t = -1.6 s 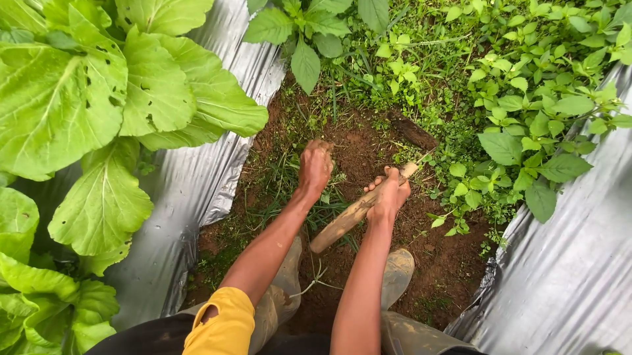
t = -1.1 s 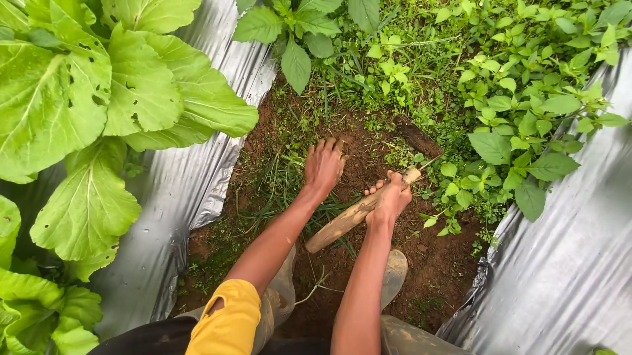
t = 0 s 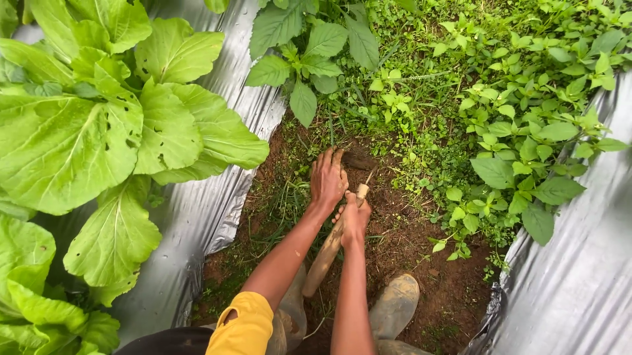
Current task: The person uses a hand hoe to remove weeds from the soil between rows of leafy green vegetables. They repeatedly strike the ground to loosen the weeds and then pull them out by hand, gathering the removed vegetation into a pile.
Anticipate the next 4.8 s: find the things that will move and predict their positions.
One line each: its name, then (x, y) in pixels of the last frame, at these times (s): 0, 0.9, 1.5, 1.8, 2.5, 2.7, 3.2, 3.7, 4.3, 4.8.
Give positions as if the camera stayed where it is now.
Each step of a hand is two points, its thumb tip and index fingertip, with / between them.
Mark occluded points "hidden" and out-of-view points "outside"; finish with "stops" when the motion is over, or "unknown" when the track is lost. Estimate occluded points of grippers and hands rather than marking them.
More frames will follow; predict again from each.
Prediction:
wooden-handled hand hoe: (346, 215) (362, 206) (377, 207) (365, 201) (355, 196) (349, 196) (368, 181) (370, 186) (347, 192) (350, 198)
left hand: (337, 176)/(339, 154) (342, 161)/(342, 157) (346, 159)/(338, 149) (339, 162)/(341, 158) (320, 183)/(323, 182) (313, 170)/(314, 158) (318, 166)/(319, 147) (321, 176)/(324, 166) (318, 170)/(320, 161) (321, 183)/(322, 175)
right hand: (351, 194)/(348, 201) (363, 188)/(360, 191) (376, 189)/(374, 193) (365, 185)/(364, 188) (354, 181)/(353, 184) (347, 179)/(346, 182) (361, 159)/(360, 162) (370, 165)/(368, 166) (348, 169)/(346, 173) (351, 174)/(348, 178)

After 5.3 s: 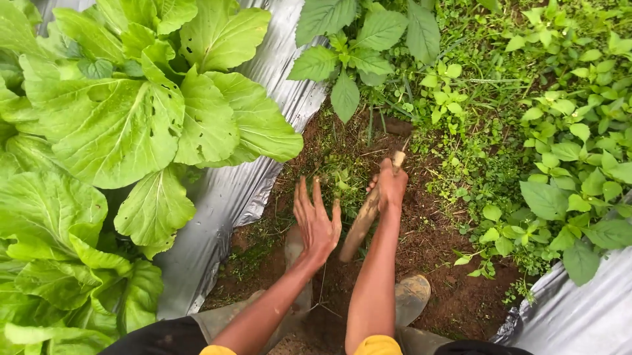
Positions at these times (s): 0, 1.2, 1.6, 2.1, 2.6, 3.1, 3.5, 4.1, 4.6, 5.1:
wooden-handled hand hoe: (380, 188) (373, 222) (375, 275) outside hidden hidden outside outside outside outside
bunch of pulled weeds: (331, 181) (349, 174) (358, 205) outside hidden hidden outside outside outside outside
left hand: (334, 199)/(318, 177) (356, 167)/(331, 176) (365, 198)/(338, 213) outside unknown
right hand: (384, 165)/(378, 169) (373, 201)/(365, 212) (384, 250)/(380, 262) outside unknown

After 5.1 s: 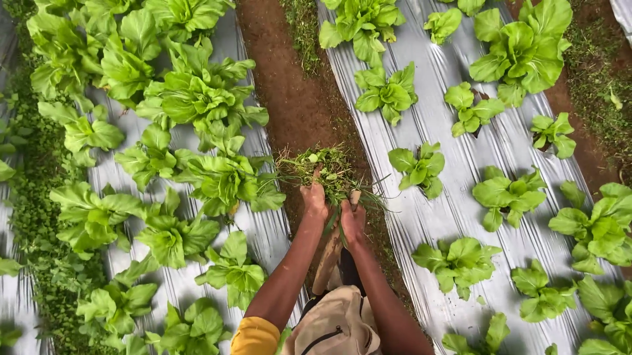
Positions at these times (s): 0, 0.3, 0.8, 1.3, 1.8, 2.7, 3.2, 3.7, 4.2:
wooden-handled hand hoe: (347, 219) (336, 156) (314, 83) (306, 40) (314, 48) (320, 52) (319, 64) (316, 59) (315, 59)
bunch of pulled weeds: (322, 171) (314, 112) (295, 47) (297, 24) (308, 43) (308, 50) (308, 42) stops
left hand: (320, 169)/(316, 184) (307, 112)/(303, 129) (294, 48)/(284, 70) (293, 30)/(283, 47) (311, 46)/(302, 49) (312, 58)/(303, 44) (303, 41)/(296, 39) (311, 43)/(304, 43) (307, 46)/(300, 48)
right hand: (349, 201)/(348, 212) (332, 140)/(332, 148) (315, 71)/(313, 78) (305, 31)/(305, 36) (312, 45)/(315, 46) (317, 52)/(319, 52) (314, 61)/(320, 62) (312, 57)/(317, 57) (309, 56)/(317, 56)

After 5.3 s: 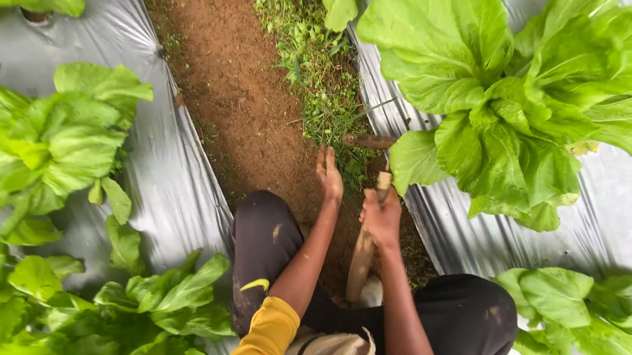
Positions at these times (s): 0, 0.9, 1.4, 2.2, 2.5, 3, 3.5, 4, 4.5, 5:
wooden-handled hand hoe: (377, 205) hidden hidden hidden hidden hidden hidden hidden outside outside

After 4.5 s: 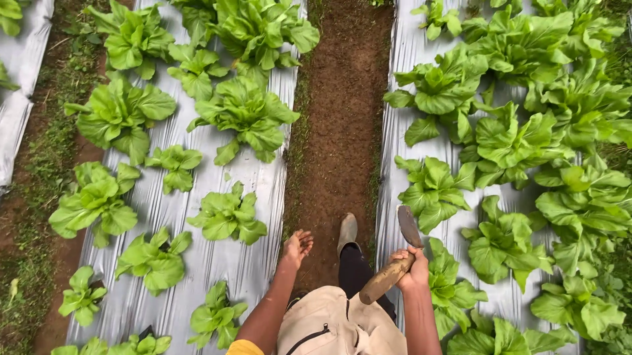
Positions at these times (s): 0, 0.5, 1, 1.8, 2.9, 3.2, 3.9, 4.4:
wooden-handled hand hoe: (402, 261) (418, 149) (392, 35) outside outside outside outside outside
left hand: (302, 229)/(311, 231) (318, 138)/(323, 142) (326, 44)/(327, 48) (342, 16)/(341, 17) (332, 18)/(333, 16) outside outside/(318, 2) (323, 6)/(324, 6)
right hand: (406, 247)/(408, 253) (418, 137)/(420, 140) (393, 23)/(392, 27) outside outside outside outside outside

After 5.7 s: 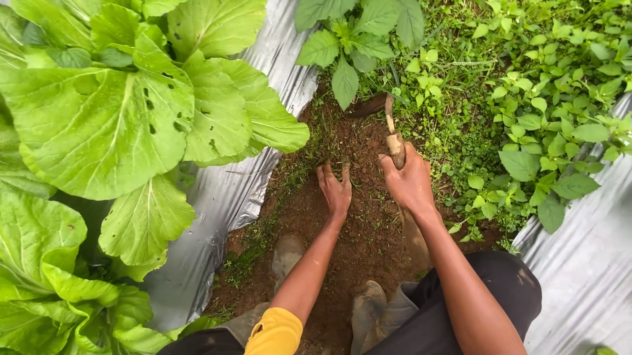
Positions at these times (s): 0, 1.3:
wooden-handled hand hoe: (401, 170) (413, 177)
left hand: (344, 172)/(331, 159) (336, 156)/(335, 145)
right hand: (388, 162)/(391, 164) (398, 170)/(406, 176)

